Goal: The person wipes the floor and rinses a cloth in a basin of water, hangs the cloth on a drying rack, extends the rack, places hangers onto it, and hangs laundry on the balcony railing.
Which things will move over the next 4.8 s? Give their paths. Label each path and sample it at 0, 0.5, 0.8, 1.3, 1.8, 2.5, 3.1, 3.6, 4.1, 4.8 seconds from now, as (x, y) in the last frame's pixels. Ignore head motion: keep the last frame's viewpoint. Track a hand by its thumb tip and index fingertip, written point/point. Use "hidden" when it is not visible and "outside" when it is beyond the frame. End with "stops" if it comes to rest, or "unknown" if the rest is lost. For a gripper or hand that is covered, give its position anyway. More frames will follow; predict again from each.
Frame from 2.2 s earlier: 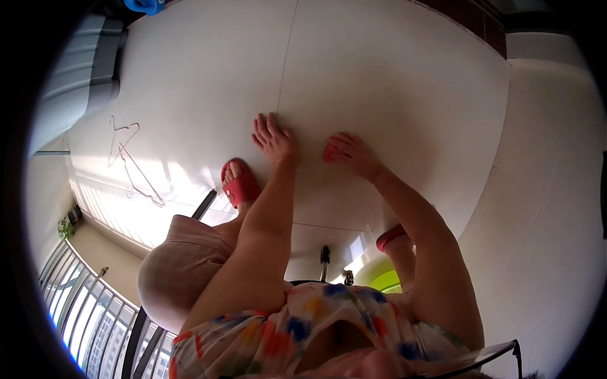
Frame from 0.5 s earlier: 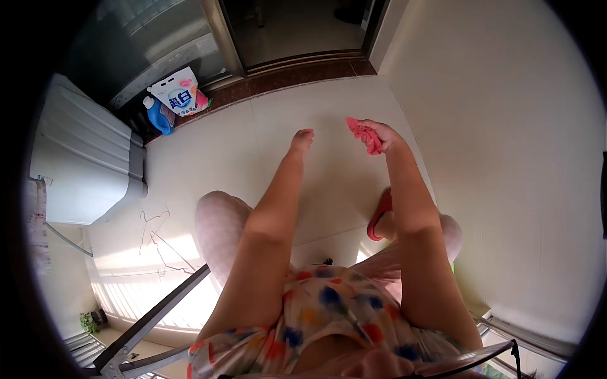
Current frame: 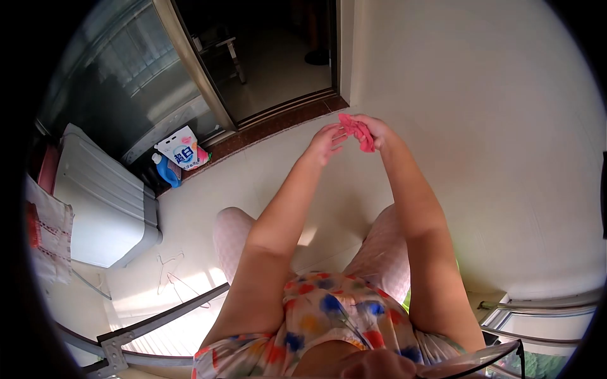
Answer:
pink cloth: (358, 132) (413, 129) (417, 128) (439, 141) (457, 190) (449, 267) (436, 280) (422, 279) (431, 278) (424, 278)
left hand: (337, 128)/(341, 125) (400, 120)/(399, 118) (400, 123)/(399, 120) (433, 130)/(432, 129) (455, 178)/(456, 178) (459, 257)/(453, 261) (448, 267)/(448, 269) (421, 272)/(428, 269) (436, 274)/(433, 282) (425, 273)/(427, 266)
right hand: (351, 118)/(350, 125) (412, 113)/(407, 116) (418, 114)/(411, 118) (445, 128)/(435, 124) (471, 181)/(459, 178) (466, 265)/(458, 258) (430, 292)/(435, 296) (418, 291)/(427, 291) (433, 269)/(429, 274) (417, 284)/(416, 289)

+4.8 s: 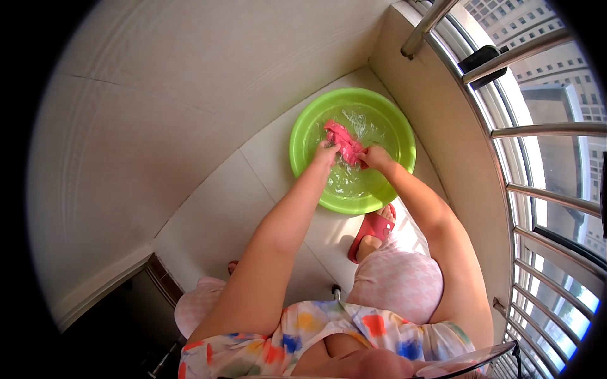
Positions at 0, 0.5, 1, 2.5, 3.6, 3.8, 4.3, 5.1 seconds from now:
pink cloth: (345, 144) (345, 146) (351, 140) (344, 151) (348, 135) (346, 124) (351, 136) (347, 139)
left hand: (338, 146)/(327, 138) (338, 131)/(346, 133) (330, 131)/(336, 129) (329, 141)/(324, 133) (324, 122)/(333, 121) (353, 132)/(348, 115) (332, 131)/(338, 131) (341, 125)/(353, 129)
right hand: (356, 158)/(363, 153) (334, 157)/(337, 158) (364, 131)/(370, 132) (360, 153)/(363, 141) (367, 128)/(374, 122) (364, 119)/(356, 127) (360, 124)/(353, 121) (341, 147)/(344, 145)

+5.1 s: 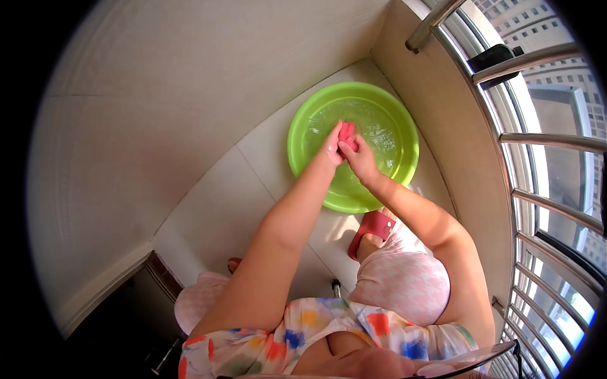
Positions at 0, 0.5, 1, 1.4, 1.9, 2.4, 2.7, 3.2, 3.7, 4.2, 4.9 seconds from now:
left hand: (342, 121)/(353, 125) (338, 127)/(347, 134) (339, 136)/(333, 128) (344, 124)/(352, 130) (331, 123)/(335, 122) (335, 124)/(344, 125) (334, 123)/(345, 129) (331, 121)/(348, 122) (344, 142)/(339, 114) (331, 137)/(329, 121) (340, 125)/(354, 133)
right hand: (341, 145)/(344, 142) (350, 134)/(354, 137) (366, 139)/(372, 131) (336, 156)/(340, 159) (367, 126)/(368, 124) (349, 139)/(351, 134) (326, 160)/(334, 158) (373, 122)/(378, 119) (372, 121)/(373, 123) (367, 142)/(366, 127) (338, 157)/(343, 159)

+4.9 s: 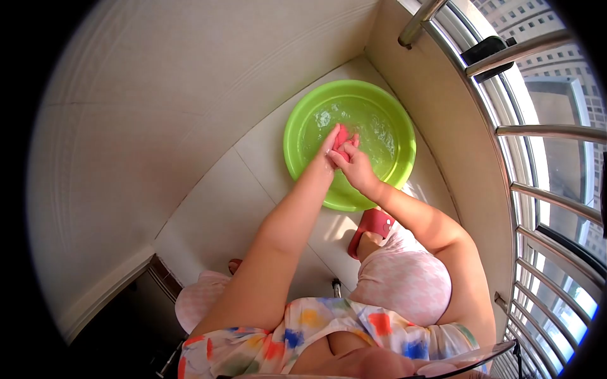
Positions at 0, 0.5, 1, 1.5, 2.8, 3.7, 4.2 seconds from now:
left hand: (336, 124)/(349, 131) (326, 124)/(334, 125) (340, 135)/(346, 135) (337, 126)/(351, 132) (342, 133)/(338, 129) (328, 141)/(325, 130) (337, 123)/(350, 127)
right hand: (333, 155)/(339, 158) (361, 126)/(365, 130) (355, 136)/(357, 134) (339, 141)/(347, 148) (369, 140)/(374, 140) (359, 144)/(362, 128) (329, 157)/(336, 158)

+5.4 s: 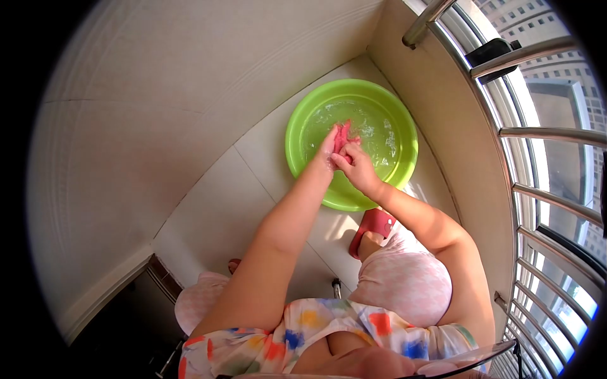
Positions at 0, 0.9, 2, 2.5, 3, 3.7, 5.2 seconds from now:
pink cloth: (342, 137) (346, 144) (360, 153) (357, 149) (355, 140) (372, 131) (367, 133)
left hand: (333, 126)/(351, 129) (339, 144)/(327, 119) (369, 132)/(372, 123) (369, 115)/(377, 123) (345, 108)/(353, 117) (325, 101)/(346, 103) (363, 132)/(364, 124)
right hand: (335, 159)/(343, 158) (364, 151)/(360, 136) (367, 143)/(348, 144) (345, 159)/(346, 161) (352, 150)/(354, 150) (371, 143)/(378, 134) (375, 146)/(377, 128)

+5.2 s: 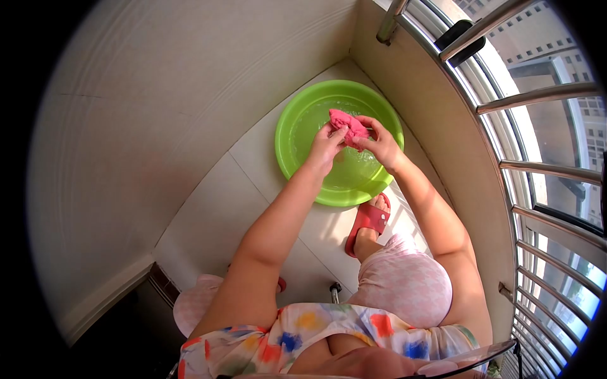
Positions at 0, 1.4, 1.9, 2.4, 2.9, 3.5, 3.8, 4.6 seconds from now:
pink cloth: (348, 127) (327, 137) (326, 135) (311, 138) (296, 140) (310, 142) (288, 141) (282, 207)
left hand: (344, 126)/(345, 119) (318, 136)/(333, 130) (320, 142)/(329, 135) (300, 142)/(311, 130) (276, 130)/(293, 123) (289, 133)/(299, 135) (267, 129)/(283, 124) (225, 191)/(232, 187)
right hand: (356, 138)/(358, 121) (356, 119)/(353, 127) (343, 129)/(343, 129) (357, 130)/(361, 130) (339, 149)/(340, 138) (330, 131)/(328, 114) (332, 125)/(322, 126) (320, 193)/(312, 178)

